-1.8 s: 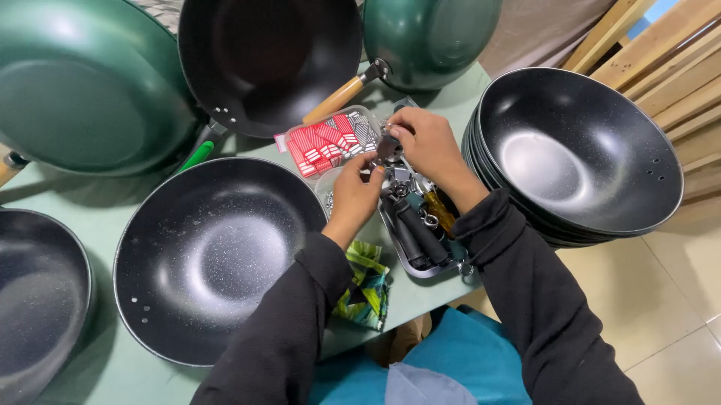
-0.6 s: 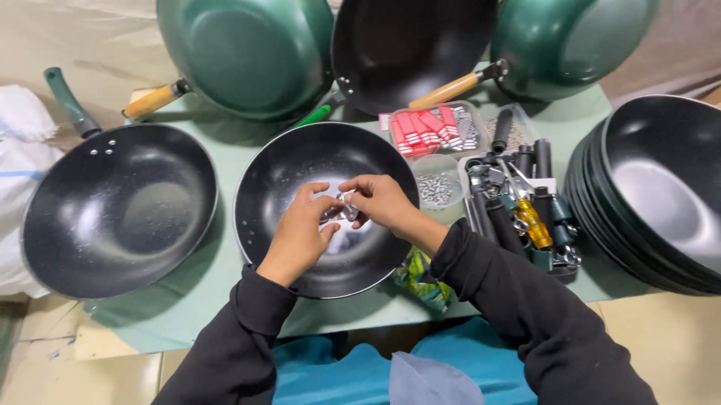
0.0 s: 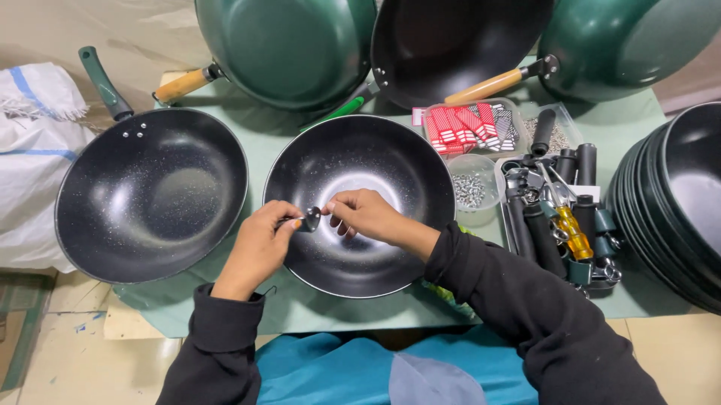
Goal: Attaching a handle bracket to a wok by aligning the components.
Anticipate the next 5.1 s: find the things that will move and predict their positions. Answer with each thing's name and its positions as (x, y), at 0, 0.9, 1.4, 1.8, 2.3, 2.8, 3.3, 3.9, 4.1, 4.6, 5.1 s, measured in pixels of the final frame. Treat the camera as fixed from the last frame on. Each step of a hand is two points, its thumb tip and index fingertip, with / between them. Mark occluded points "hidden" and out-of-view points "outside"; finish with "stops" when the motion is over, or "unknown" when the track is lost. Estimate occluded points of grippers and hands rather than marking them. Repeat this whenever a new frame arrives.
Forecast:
shiny metal handle bracket: (304, 219) (265, 240) (243, 242) (253, 243) (261, 249) (255, 250) (253, 242) (250, 232) stops
left hand: (298, 221)/(304, 218) (272, 240)/(269, 232) (245, 242)/(244, 237) (254, 240)/(255, 238) (259, 232)/(270, 242) (251, 237)/(262, 238) (259, 245)/(259, 243) (270, 235)/(261, 232) (270, 233)/(265, 229) (270, 229)/(266, 225) (264, 230)/(262, 228)
right hand: (328, 204)/(324, 214) (329, 305)/(323, 280) (327, 303)/(325, 280) (310, 295)/(309, 278) (306, 296)/(277, 263) (304, 291)/(276, 258) (299, 291)/(278, 255) (302, 303)/(287, 260) (309, 307)/(289, 262) (316, 306)/(292, 271) (322, 306)/(310, 275)

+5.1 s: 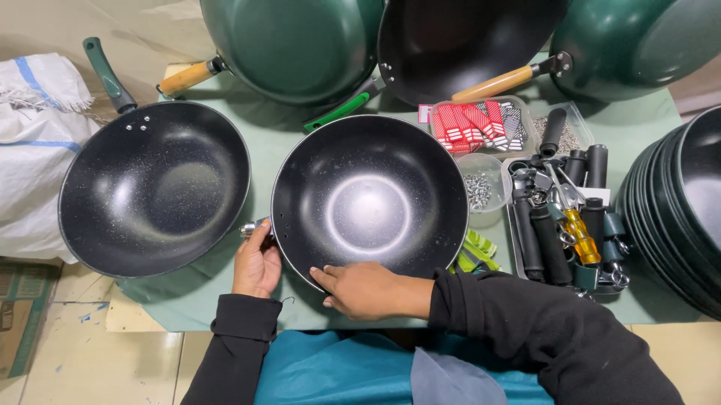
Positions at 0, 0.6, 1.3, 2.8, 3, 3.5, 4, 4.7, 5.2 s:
right hand: (326, 301)/(314, 270) (323, 301)/(313, 269) (321, 302)/(313, 268) (321, 301)/(313, 269) (322, 301)/(313, 268) (392, 182)/(379, 165) (485, 156)/(479, 159) (470, 183)/(465, 184) (460, 184)/(465, 185)

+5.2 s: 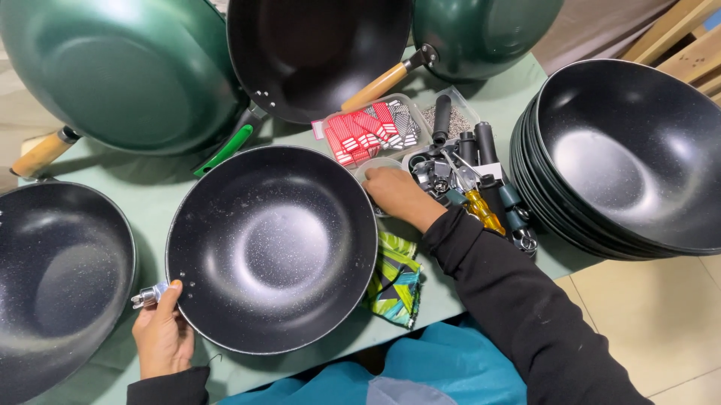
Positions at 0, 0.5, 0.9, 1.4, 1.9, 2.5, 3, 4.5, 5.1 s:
small silver screw: hidden hidden hidden hidden hidden hidden (339, 179) (191, 278) (179, 280)
right hand: (369, 193)/(375, 192) (378, 192)/(374, 194) (370, 191)/(374, 193) (373, 194)/(374, 194) (380, 175)/(376, 175) (375, 186)/(380, 189) (349, 180)/(347, 178) (196, 279)/(189, 275) (187, 278)/(183, 276)

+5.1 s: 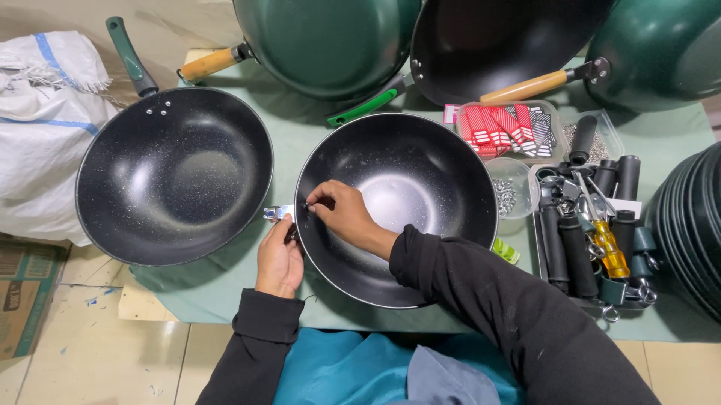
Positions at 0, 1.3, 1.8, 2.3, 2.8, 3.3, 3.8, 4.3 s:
left hand: (288, 217)/(293, 218) (289, 217)/(291, 221) (290, 216)/(291, 223) (297, 235)/(296, 226) (295, 231)/(293, 213) (297, 222)/(291, 215) (294, 229)/(292, 222) (306, 209)/(299, 204)
right hand: (313, 206)/(311, 203) (312, 206)/(310, 202) (305, 223)/(309, 206) (297, 253)/(312, 205) stops

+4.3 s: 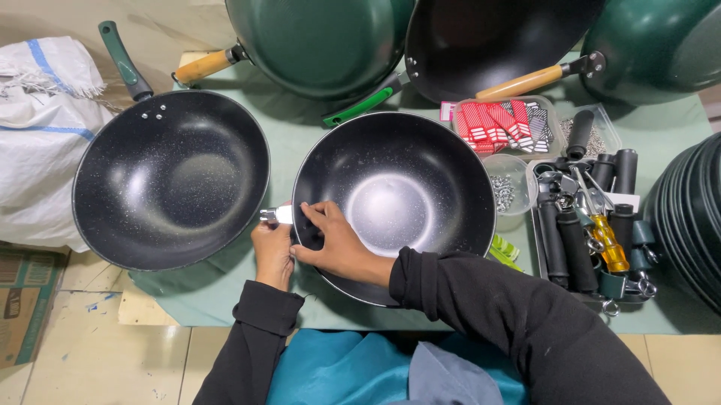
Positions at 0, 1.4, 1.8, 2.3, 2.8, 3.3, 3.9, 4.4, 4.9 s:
left hand: (301, 209)/(293, 204) (302, 210)/(299, 207) (300, 217)/(294, 208) (300, 215)/(293, 210) (299, 216)/(293, 206) (296, 217)/(290, 208) (297, 215)/(293, 209) (300, 218)/(289, 210) (304, 224)/(293, 212)
right hand: (294, 250)/(304, 205) (293, 253)/(304, 206) (292, 252)/(304, 206) (296, 251)/(304, 207) (295, 251)/(303, 207) (296, 250)/(302, 206) (294, 252)/(302, 206) (305, 235)/(304, 208) (315, 234)/(303, 212)

